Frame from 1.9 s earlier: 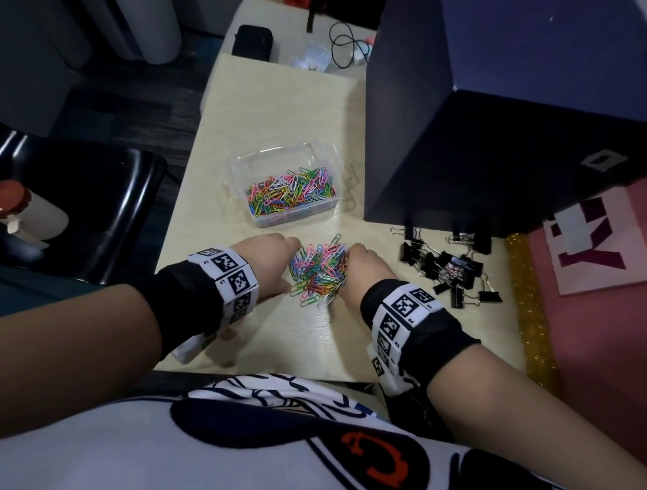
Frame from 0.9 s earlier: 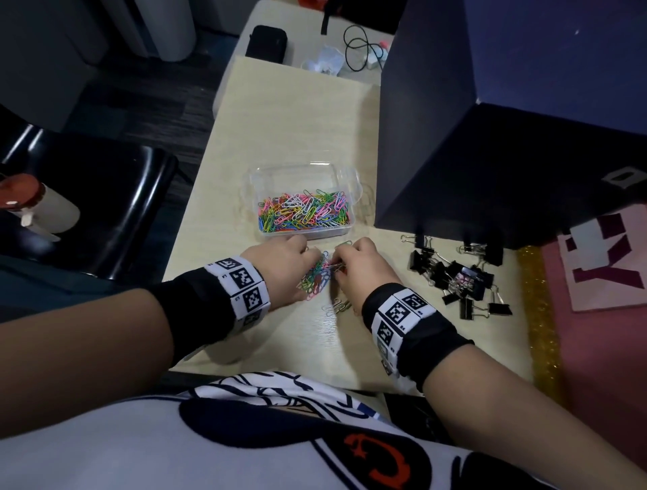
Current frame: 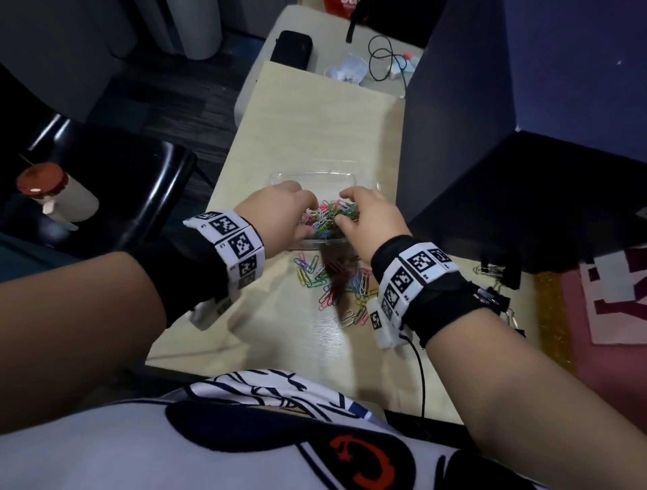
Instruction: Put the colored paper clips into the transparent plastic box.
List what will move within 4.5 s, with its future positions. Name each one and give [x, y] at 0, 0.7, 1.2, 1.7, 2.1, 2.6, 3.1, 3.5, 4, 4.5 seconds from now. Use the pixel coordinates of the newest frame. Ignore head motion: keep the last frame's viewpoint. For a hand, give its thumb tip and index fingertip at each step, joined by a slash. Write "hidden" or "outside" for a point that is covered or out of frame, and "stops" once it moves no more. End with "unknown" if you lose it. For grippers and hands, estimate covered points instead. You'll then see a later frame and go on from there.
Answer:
bunch of colored paper clips: [336, 286] [336, 286] [339, 287] [325, 284] [332, 289] [334, 216] hidden hidden hidden hidden
bunch of colored paper clips: hidden hidden hidden hidden hidden [334, 286] [329, 291] [327, 289] [330, 287] [338, 219]
left hand: [314, 226]/[315, 202] [305, 253]/[309, 245] [293, 281]/[310, 269] [303, 272]/[319, 262] [298, 275]/[304, 272] [319, 217]/[321, 198] [306, 283]/[318, 262] [293, 271]/[298, 268] [293, 269]/[297, 268] [314, 227]/[315, 221]
right hand: [339, 214]/[340, 194] [382, 243]/[375, 230] [371, 291]/[369, 262] [334, 292]/[329, 265] [355, 278]/[347, 273] [349, 216]/[351, 198] [321, 305]/[338, 262] [347, 287]/[339, 277] [353, 286]/[342, 278] [350, 222]/[350, 212]

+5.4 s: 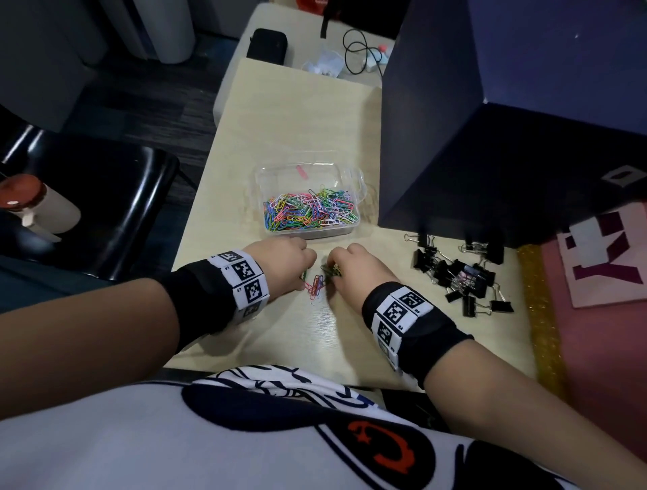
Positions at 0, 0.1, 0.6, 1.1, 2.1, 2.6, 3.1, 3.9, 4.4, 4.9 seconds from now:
small bunch of colored paper clips: [318, 281] [318, 281] [319, 280] [318, 280] [311, 282] [314, 274] [306, 279] stops
left hand: [306, 283]/[304, 260] [306, 283]/[301, 262] [301, 279]/[294, 262] [298, 280]/[292, 259] [308, 240]/[306, 235] [295, 196]/[301, 193] [277, 262]/[275, 262] [275, 261]/[275, 263] [288, 204]/[286, 204] [303, 277]/[301, 268]
right hand: [337, 274]/[329, 265] [339, 275]/[330, 264] [352, 271]/[336, 262] [349, 270]/[343, 260] [320, 290]/[310, 265] [334, 269]/[320, 258] [341, 231]/[345, 218] [335, 266]/[327, 259] [338, 213]/[330, 207] [370, 297]/[373, 299]

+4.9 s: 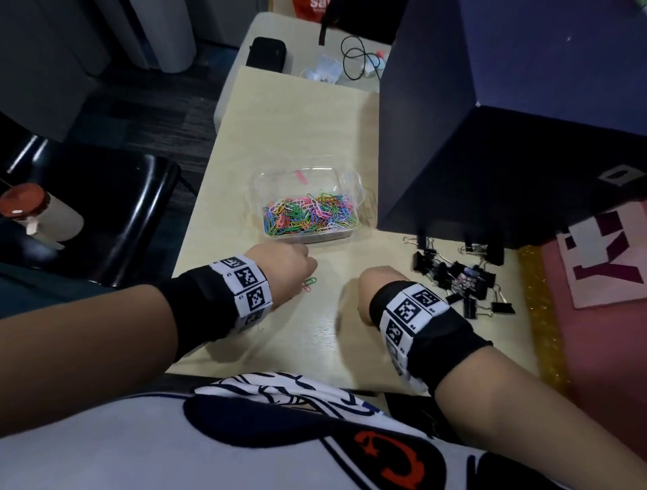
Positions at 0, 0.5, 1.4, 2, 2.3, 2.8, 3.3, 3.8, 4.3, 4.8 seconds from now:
transparent plastic box: [307, 204] [307, 204] [307, 204] [309, 204] [309, 205] [304, 259] [303, 274] [298, 274] [298, 274] [301, 270]
left hand: [302, 281]/[300, 272] [293, 270]/[291, 268] [295, 214]/[296, 205] [268, 217]/[259, 188] [265, 215]/[260, 184] [255, 229]/[278, 206] [259, 227]/[283, 211] [259, 230]/[282, 211] [252, 236]/[284, 209] [248, 229]/[285, 206]
right hand: [370, 300]/[373, 303] [310, 278]/[319, 265] [316, 242]/[313, 238] [326, 266]/[323, 260] [330, 251]/[332, 253] [347, 227]/[333, 226] [329, 254]/[336, 247] [294, 260]/[301, 263] [314, 260]/[320, 259] [329, 257]/[329, 258]

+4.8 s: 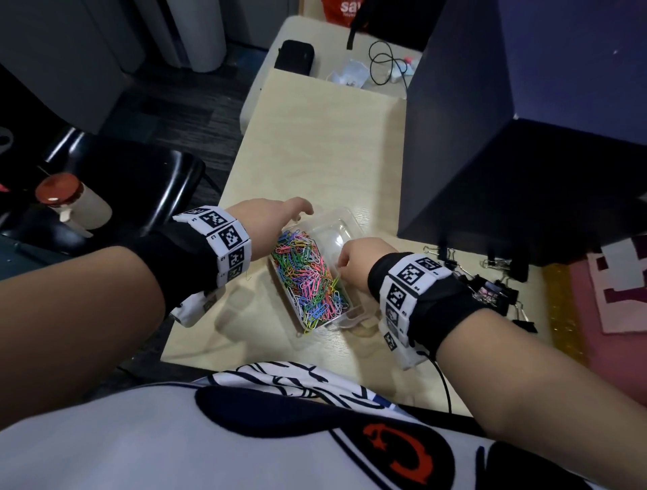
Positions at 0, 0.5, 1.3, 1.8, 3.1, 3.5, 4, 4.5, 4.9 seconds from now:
left hand: [270, 229]/[307, 209] [274, 225]/[306, 206] [303, 270]/[308, 212] [318, 258]/[306, 213] [301, 232]/[303, 215] [312, 274]/[314, 206] [291, 218]/[291, 213] [290, 216]/[290, 215] [288, 217]/[286, 216]
right hand: [348, 262]/[347, 263] [341, 260]/[327, 261] [323, 261]/[337, 262] [312, 270]/[341, 274] [367, 263]/[355, 256] [364, 259]/[351, 245] [366, 257]/[350, 243] [369, 258]/[361, 253] [358, 262]/[360, 264]

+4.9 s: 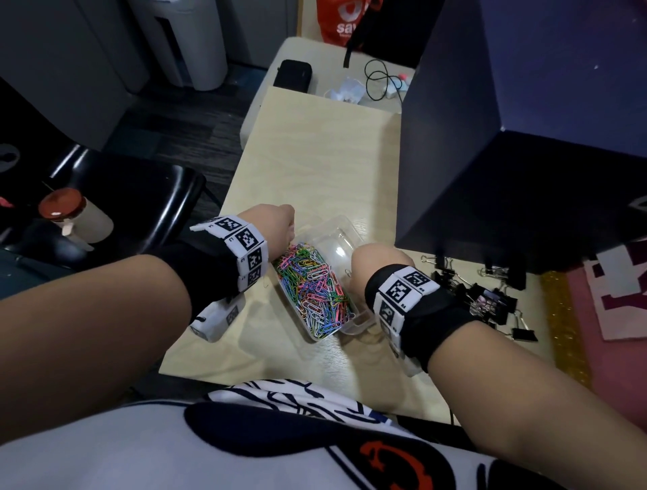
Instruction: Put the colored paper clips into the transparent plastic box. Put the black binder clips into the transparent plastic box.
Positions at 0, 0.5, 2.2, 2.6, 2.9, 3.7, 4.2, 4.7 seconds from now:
transparent plastic box: [322, 280] [313, 254] [325, 240] [326, 247] [329, 221] [333, 217] stops
small black binder clip: hidden hidden hidden hidden hidden hidden [376, 289] [368, 271]
left hand: [287, 228]/[284, 227] [259, 225]/[249, 237] [278, 231]/[266, 228] [275, 228]/[265, 227] [285, 227]/[285, 236] [374, 320]/[385, 282] [375, 303]/[371, 275] [362, 303]/[356, 281]
right hand: [356, 272]/[358, 274] [363, 255]/[374, 266] [460, 264]/[480, 257] [455, 273]/[473, 271] [426, 278]/[429, 266] [463, 293]/[473, 276] [434, 292]/[453, 280] [411, 292]/[415, 278]

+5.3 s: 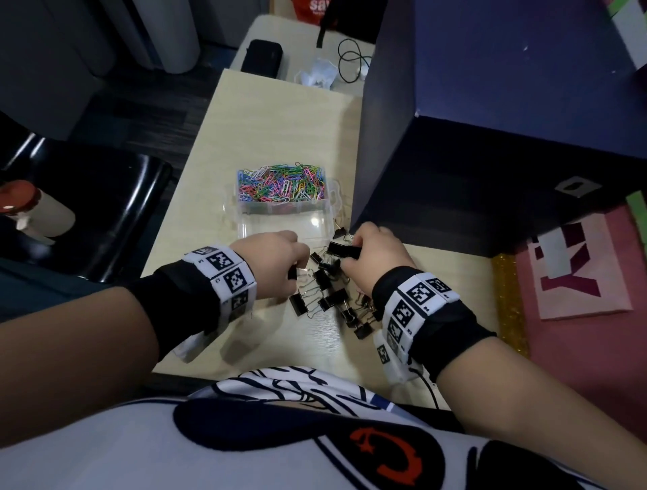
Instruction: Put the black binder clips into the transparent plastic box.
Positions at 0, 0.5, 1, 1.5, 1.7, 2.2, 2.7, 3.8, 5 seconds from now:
black binder clip: [344, 250] [305, 227] stops
small black binder clip: [292, 272] [272, 225] stops
black binder clip: [298, 304] [298, 304] [302, 294] [277, 227] stops
black binder clip: hidden [356, 267] [367, 262] [312, 216] stops
black binder clip: [341, 248] [341, 248] [341, 248] [335, 245] [338, 245] [346, 273] [345, 276] [339, 269] [357, 271]
black binder clip: [322, 279] [322, 279] [322, 279] [322, 279] [322, 279] [311, 265] [301, 252] [247, 225] [247, 225]
left hand: [293, 280]/[299, 267] [294, 280]/[297, 264] [297, 301]/[302, 281] [279, 238]/[286, 208] [302, 271]/[313, 253] [299, 290]/[315, 276] [300, 252]/[297, 237] [278, 285]/[287, 275] [281, 276]/[295, 264]
right hand: [345, 256]/[353, 242] [360, 282]/[383, 254] [366, 283]/[376, 267] [342, 251]/[335, 223] [357, 268]/[338, 232] [356, 281]/[339, 258] [343, 290]/[342, 263] [347, 271]/[338, 260] [359, 288]/[358, 257]

